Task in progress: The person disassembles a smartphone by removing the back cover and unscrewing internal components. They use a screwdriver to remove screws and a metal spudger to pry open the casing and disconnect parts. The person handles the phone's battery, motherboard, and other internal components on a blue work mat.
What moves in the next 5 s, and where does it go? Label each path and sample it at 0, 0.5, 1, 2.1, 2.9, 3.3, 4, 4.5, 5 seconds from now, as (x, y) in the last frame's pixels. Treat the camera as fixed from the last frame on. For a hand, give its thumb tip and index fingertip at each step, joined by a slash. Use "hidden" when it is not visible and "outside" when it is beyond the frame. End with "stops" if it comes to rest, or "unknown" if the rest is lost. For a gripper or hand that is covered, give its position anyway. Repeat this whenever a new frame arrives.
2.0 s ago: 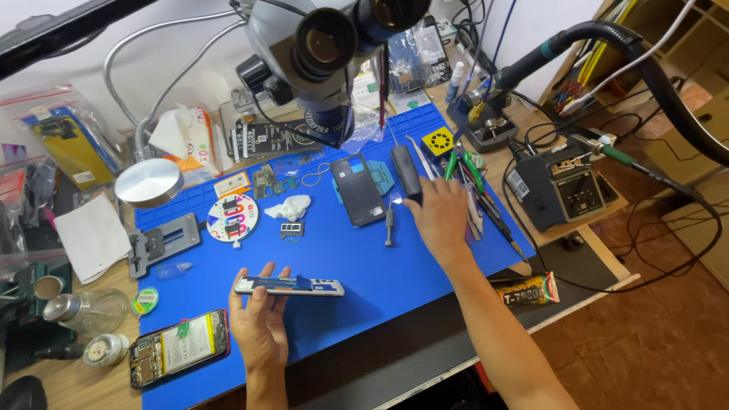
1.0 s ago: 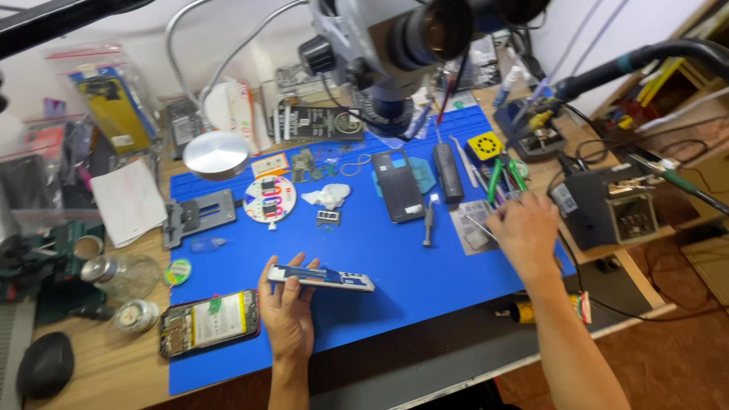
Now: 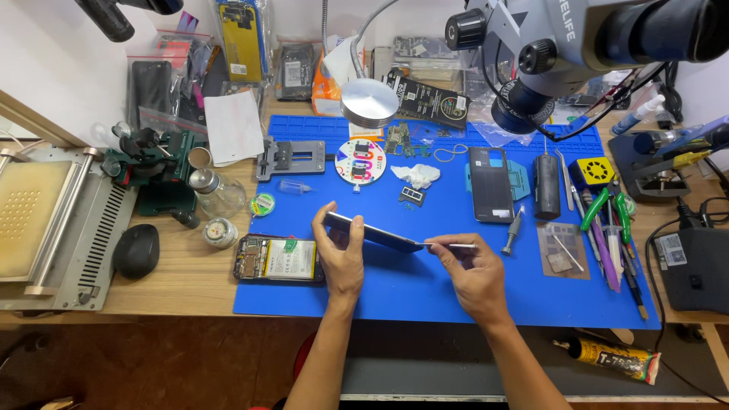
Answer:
smartphone with exposed battery: (374, 233) (375, 234) (374, 235) (380, 234) (401, 227) (408, 230) (411, 234) (417, 236) (382, 230)
thin metal pry blade: (451, 245) (448, 251) (435, 255) (396, 234) (429, 233) (446, 230) (429, 231) (428, 232) (466, 243)
left hand: (360, 218)/(332, 203) (358, 216)/(327, 197) (361, 219)/(334, 202) (392, 240)/(379, 223) (428, 233)/(423, 223) (432, 230)/(388, 190) (440, 236)/(409, 204) (445, 240)/(419, 207) (430, 239)/(442, 212)
right hand: (433, 246)/(436, 240) (428, 247)/(430, 245) (421, 252)/(419, 251) (393, 237)/(395, 238) (436, 250)/(427, 245) (456, 238)/(453, 232) (436, 250)/(429, 247) (443, 245)/(438, 244) (461, 242)/(463, 241)

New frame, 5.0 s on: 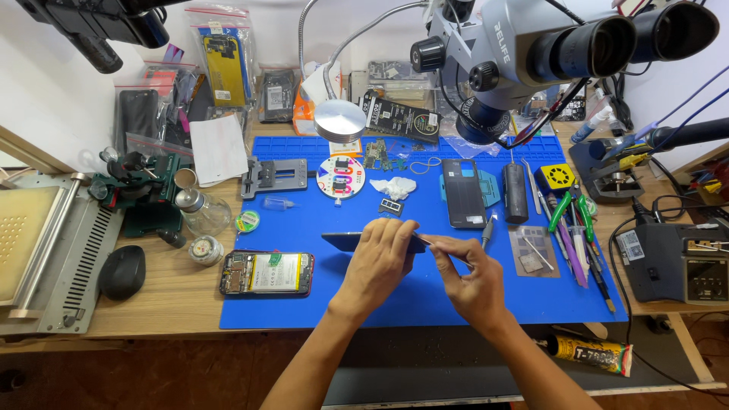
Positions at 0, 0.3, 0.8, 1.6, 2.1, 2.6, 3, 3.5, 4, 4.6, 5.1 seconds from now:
smartphone with exposed battery: (362, 241) (370, 241) (373, 244) (373, 246) (364, 245) (384, 247) (370, 243) (356, 245) (384, 249) (376, 249) (352, 243)
thin metal pry blade: (439, 248) (453, 259) (458, 260) (460, 264) (439, 259) (417, 250) (400, 248) (426, 226) (449, 205) (431, 223) (431, 223)
left hand: (409, 248)/(417, 222) (427, 263)/(429, 231) (427, 256)/(432, 227) (429, 258)/(416, 246) (423, 259)/(412, 245) (399, 251)/(382, 235) (389, 250)/(346, 216) (379, 252)/(354, 231) (366, 240)/(353, 230) (362, 241)/(346, 224) (336, 236)/(350, 232)
right hand: (435, 248)/(437, 247) (445, 256)/(449, 257) (444, 257)/(451, 258) (443, 260)/(444, 260) (429, 261)/(426, 259) (412, 254)/(407, 254) (398, 247)/(393, 250) (364, 250)/(360, 250) (438, 224)/(442, 208) (394, 247)/(397, 248) (359, 241)/(324, 196)

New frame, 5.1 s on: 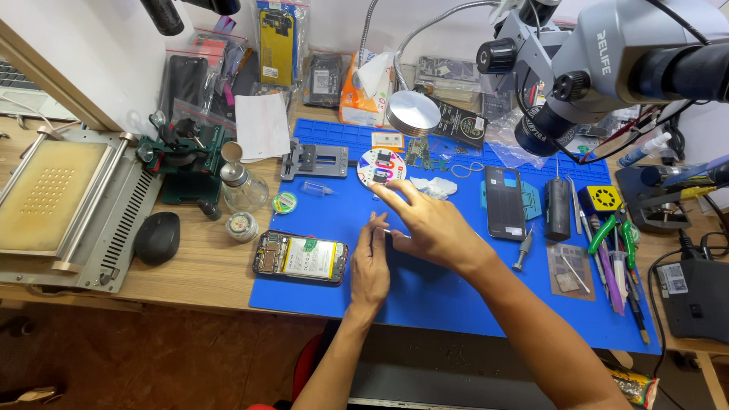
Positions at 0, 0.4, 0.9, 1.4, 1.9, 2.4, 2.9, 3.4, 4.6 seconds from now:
smartphone with exposed battery: (393, 237) (391, 236) (392, 232) (428, 250) (416, 235) (411, 233) (422, 248) stops
white phone midframe: hidden hidden hidden (428, 247) (412, 227) (407, 226) (418, 229) stops
left hand: (378, 227)/(390, 225) (376, 226)/(391, 224) (375, 223)/(393, 220) (392, 235)/(398, 210) (431, 246)/(412, 211) (427, 249)/(420, 208) (422, 260)/(414, 222) (427, 260)/(421, 224) (426, 260)/(421, 225)
right hand: (399, 235)/(372, 185) (388, 235)/(364, 176) (382, 229)/(366, 176) (448, 272)/(450, 256) (425, 279)/(443, 231) (419, 280)/(436, 235) (459, 224)/(441, 261) (440, 214)/(430, 253) (446, 200)/(434, 234)

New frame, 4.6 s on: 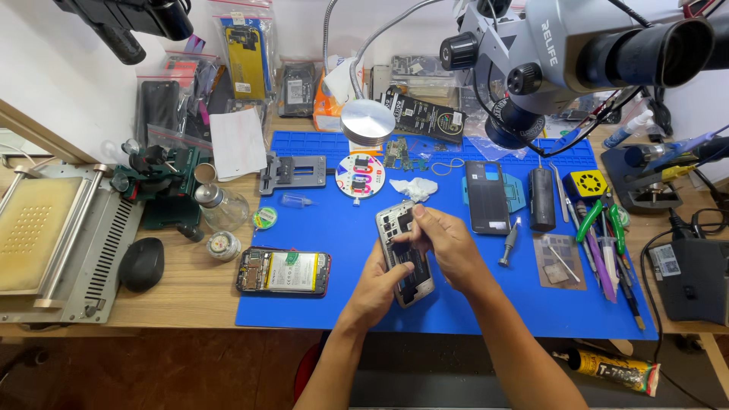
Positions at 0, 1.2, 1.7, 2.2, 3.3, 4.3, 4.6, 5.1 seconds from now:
smartphone with exposed battery: (404, 254) (402, 229) (399, 235) (408, 232) (406, 239) (403, 240) (405, 245) (405, 248)
left hand: (409, 264)/(402, 228) (404, 245)/(379, 212) (394, 235)/(389, 211) (402, 235)/(380, 188) (369, 226)/(371, 204) (364, 225)/(370, 217) (367, 234)/(369, 217) (366, 239)/(370, 206)
right hand: (418, 203)/(410, 239) (399, 279)/(432, 221) (426, 261)/(416, 236) (413, 278)/(417, 236) (409, 281)/(414, 244) (415, 280)/(413, 244) (422, 285)/(416, 250) (424, 284)/(416, 251)

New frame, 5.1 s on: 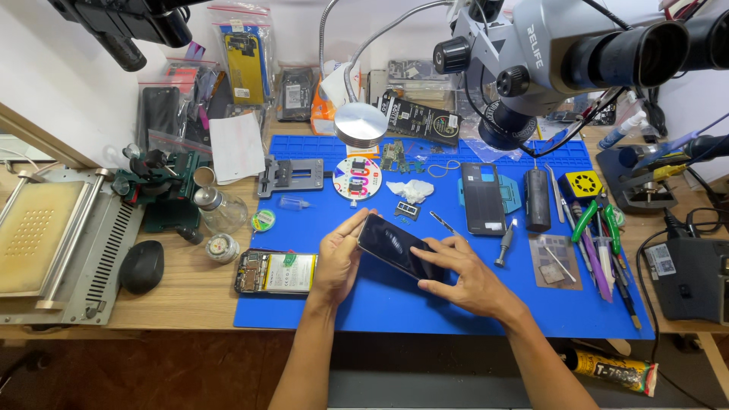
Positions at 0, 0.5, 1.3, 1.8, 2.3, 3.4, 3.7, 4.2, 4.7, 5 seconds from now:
smartphone with exposed battery: (402, 249) (412, 234) (394, 228) (393, 231) (392, 230) (396, 227) (399, 228) (373, 222) (382, 227) (395, 231)
thin metal pry blade: (444, 223) (444, 223) (444, 223) (444, 223) (444, 223) (444, 223) (444, 223) (444, 223) (435, 234) (433, 242)
left hand: (363, 241)/(368, 209) (352, 219)/(381, 201) (396, 237)/(359, 194) (407, 242)/(355, 193) (417, 249)/(354, 191) (408, 243)/(375, 202) (407, 241)/(378, 203) (398, 238)/(349, 197) (408, 242)/(350, 192) (412, 245)/(375, 196)
right hand: (420, 285)/(413, 253) (443, 250)/(418, 236) (418, 269)/(428, 227) (426, 257)/(425, 226) (432, 228)/(423, 221) (428, 231)/(427, 207) (430, 229)/(428, 225) (453, 224)/(453, 215) (454, 239)/(453, 231) (449, 244)/(451, 240)

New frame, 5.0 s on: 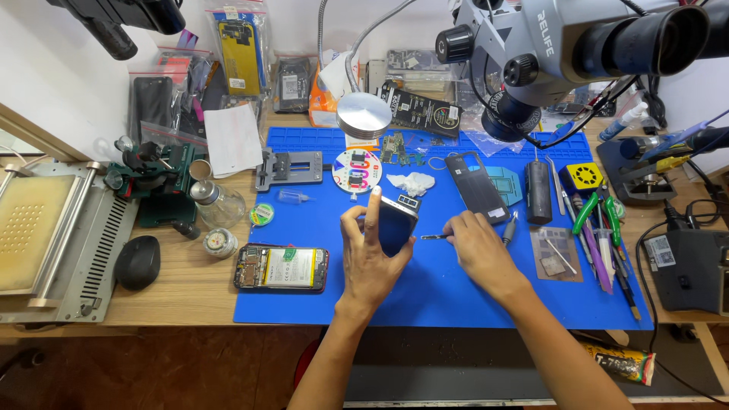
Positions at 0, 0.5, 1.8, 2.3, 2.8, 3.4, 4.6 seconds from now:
white phone midframe: hidden hidden hidden hidden hidden (391, 226) (414, 208)
thin metal pry blade: (435, 237) (458, 213) (434, 240) (420, 220) (423, 216) (464, 221) (448, 217)
left hand: (411, 239)/(374, 189) (412, 238)/(378, 187) (411, 237)/(403, 197) (410, 235)/(403, 196) (410, 231)/(402, 194) (408, 243)/(352, 177) (366, 221)/(374, 195)
right hand: (448, 238)/(450, 233) (458, 228)/(459, 215) (428, 230)/(423, 230) (431, 228)/(423, 225) (428, 221)/(420, 217) (456, 236)/(455, 224) (428, 246)/(438, 216)

